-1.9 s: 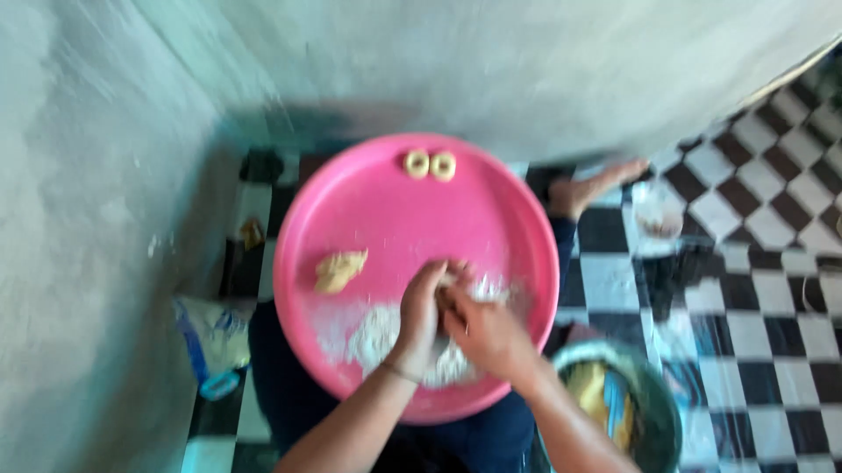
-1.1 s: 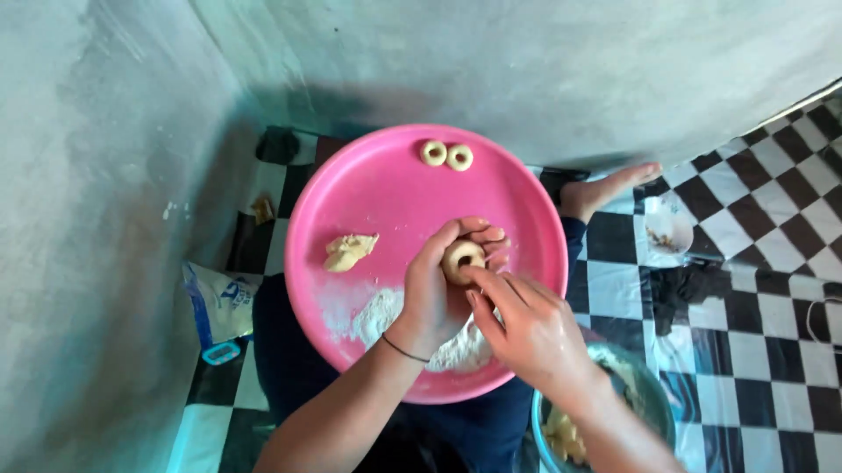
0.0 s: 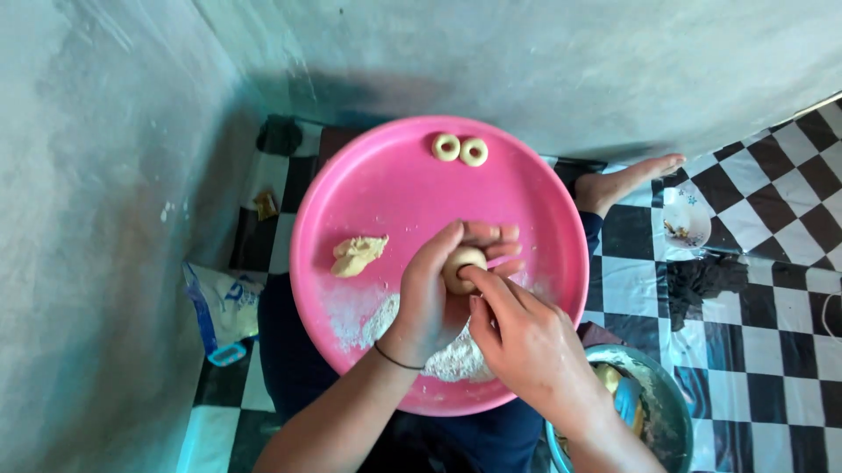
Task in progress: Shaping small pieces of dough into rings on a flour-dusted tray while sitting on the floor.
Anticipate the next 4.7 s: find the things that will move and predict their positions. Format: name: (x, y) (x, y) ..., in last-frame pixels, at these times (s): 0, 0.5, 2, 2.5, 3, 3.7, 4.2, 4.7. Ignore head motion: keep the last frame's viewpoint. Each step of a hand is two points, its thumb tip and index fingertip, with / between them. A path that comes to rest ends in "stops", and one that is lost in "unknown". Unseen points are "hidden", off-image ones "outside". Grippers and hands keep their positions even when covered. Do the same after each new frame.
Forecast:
small dough ring: (463, 269) (452, 253) (444, 269) (456, 272) (446, 266) (478, 273) (457, 284) (468, 271)
left hand: (455, 225)/(491, 229) (448, 217)/(467, 230) (451, 244)/(457, 242) (452, 232)/(477, 230) (448, 230)/(469, 249) (482, 240)/(493, 250) (437, 230)/(480, 236) (451, 243)/(484, 243)
right hand: (480, 303)/(470, 267) (488, 299)/(475, 265) (492, 305)/(482, 295) (492, 293)/(481, 270) (460, 307)/(450, 269) (471, 328)/(474, 280) (463, 297)/(457, 286) (473, 327)/(481, 276)

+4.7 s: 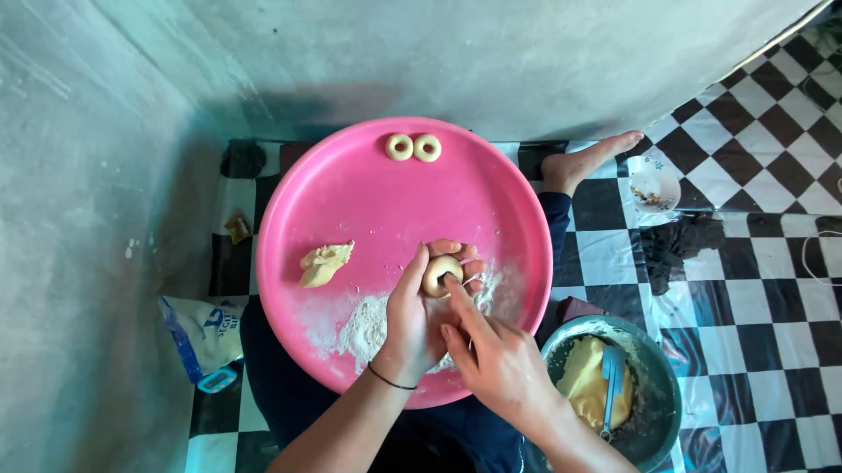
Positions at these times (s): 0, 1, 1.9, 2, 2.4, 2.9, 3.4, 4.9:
small dough ring: (442, 276) (444, 289) (426, 284) (420, 289) (432, 281) (419, 282) (418, 281) (446, 237)
left hand: (423, 250)/(455, 247) (428, 258)/(455, 260) (414, 253)/(430, 262) (407, 256)/(418, 266) (426, 265)/(447, 269) (400, 244)/(423, 258) (397, 246)/(424, 258) (429, 278)/(420, 277)
right hand: (452, 330)/(453, 279) (479, 340)/(463, 299) (474, 332)/(441, 283) (475, 327)/(441, 276) (450, 339)/(431, 295) (513, 276)/(501, 267) (440, 328)/(428, 308) (465, 290)/(466, 278)

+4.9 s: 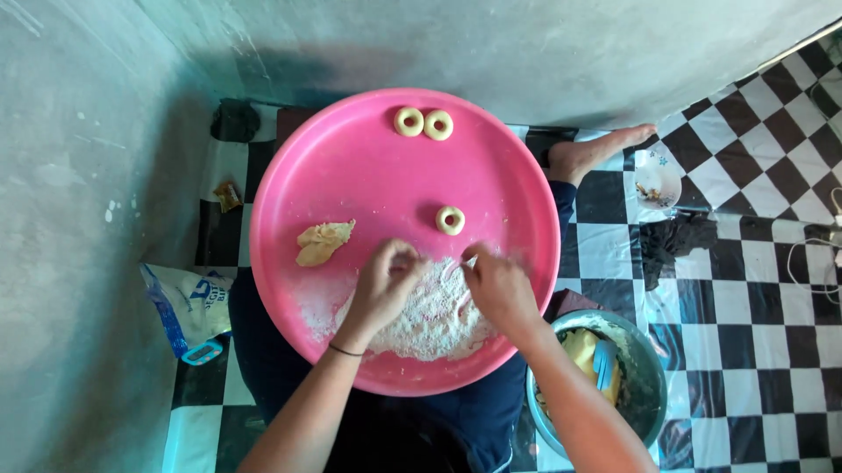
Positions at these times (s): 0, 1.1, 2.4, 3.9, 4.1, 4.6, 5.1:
small dough ring: (450, 221) (460, 268) (438, 273) (397, 267) (398, 268) (416, 261) (421, 270)
left hand: (430, 263)/(420, 261) (440, 232)/(474, 230) (427, 236)/(454, 250) (390, 235)/(396, 236) (403, 240)/(404, 230) (422, 244)/(424, 221) (413, 235)/(433, 240)
right hand: (464, 276)/(464, 263) (496, 306)/(490, 271) (556, 292)/(570, 252) (492, 272)/(494, 260) (483, 315)/(484, 297) (480, 310)/(488, 309) (450, 313)/(441, 280)

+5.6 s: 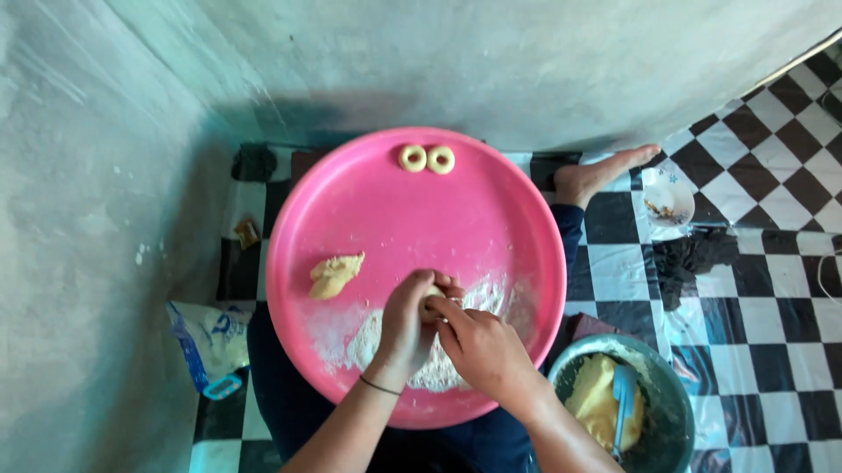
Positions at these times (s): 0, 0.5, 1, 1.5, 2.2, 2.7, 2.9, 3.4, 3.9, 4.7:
small dough ring: (433, 300) (422, 286) (442, 257) (453, 239) (439, 244) (444, 237) (444, 238) (444, 241) (450, 263) (427, 284)
left hand: (426, 273)/(441, 277) (409, 246)/(428, 221) (455, 256)/(462, 249) (409, 230)/(403, 209) (413, 237)/(410, 212) (417, 240)/(412, 212) (418, 240)/(412, 211) (419, 241)/(413, 210) (430, 236)/(443, 236) (421, 253)/(437, 239)
right hand: (445, 333)/(429, 302) (491, 315)/(491, 282) (434, 309)/(435, 299) (463, 262)/(455, 248) (462, 259)/(447, 244) (439, 253)/(433, 234) (437, 256)/(426, 226) (450, 263)/(445, 243) (449, 276)/(448, 266) (453, 332)/(443, 299)

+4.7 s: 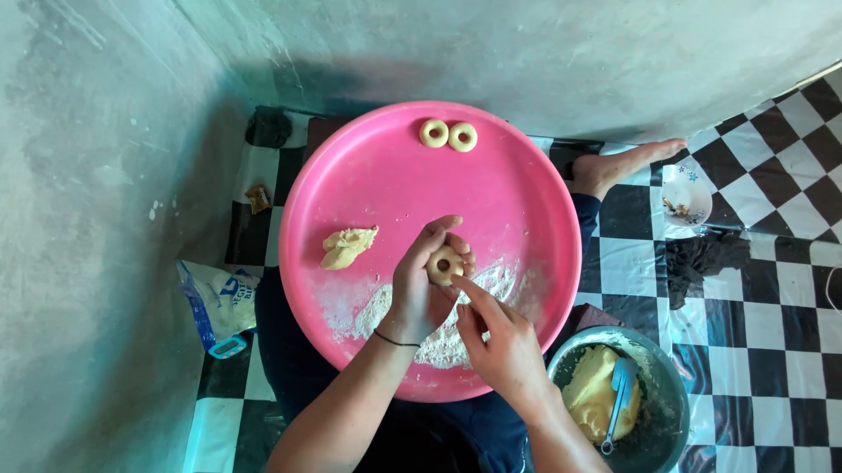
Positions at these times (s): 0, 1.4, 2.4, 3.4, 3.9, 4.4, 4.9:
small dough ring: (443, 265) (447, 272) (449, 266) (450, 269) (462, 269) (454, 270) (451, 272)
left hand: (441, 234)/(457, 221) (442, 239)/(463, 242) (448, 228)/(469, 244) (442, 238)/(472, 238) (464, 253)/(488, 248) (452, 251)/(472, 253) (449, 239)/(466, 241)
right hand: (467, 316)/(460, 282) (493, 309)/(494, 303) (456, 298)/(444, 272) (487, 330)/(473, 310) (465, 310)/(466, 273) (460, 308)/(454, 283) (445, 297)/(448, 274)

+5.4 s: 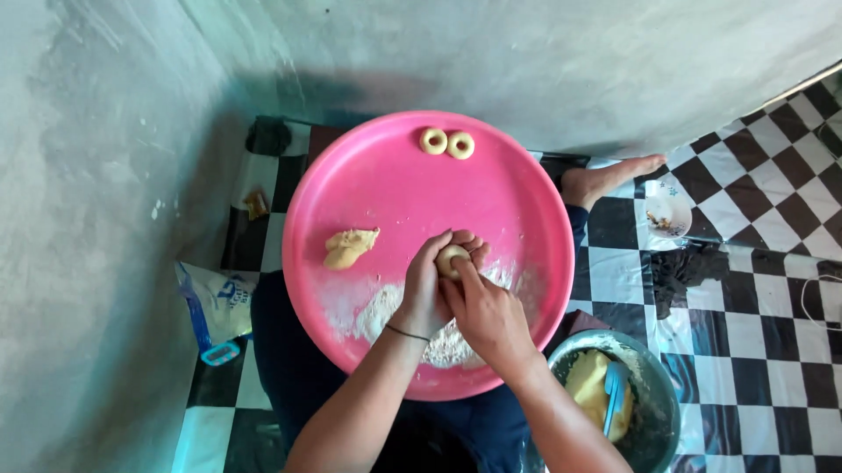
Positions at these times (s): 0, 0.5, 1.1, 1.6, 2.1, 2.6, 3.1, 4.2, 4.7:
small dough ring: (453, 261) (436, 252) (439, 270) (416, 262) (442, 279) (430, 265) (447, 266) (449, 262) (432, 261)
left hand: (447, 235)/(463, 239) (426, 224)/(440, 226) (437, 241)/(452, 238) (406, 226)/(418, 238) (440, 254)/(455, 266) (431, 240)/(439, 248) (449, 246)/(465, 254) (437, 227)/(471, 227) (423, 223)/(456, 223)
right hand: (446, 286)/(450, 270) (483, 312)/(485, 305) (435, 295)/(432, 271) (489, 304)/(481, 294) (454, 317)/(447, 282) (512, 335)/(511, 315) (451, 314)/(451, 272) (439, 312)/(446, 251) (434, 311)/(439, 260)

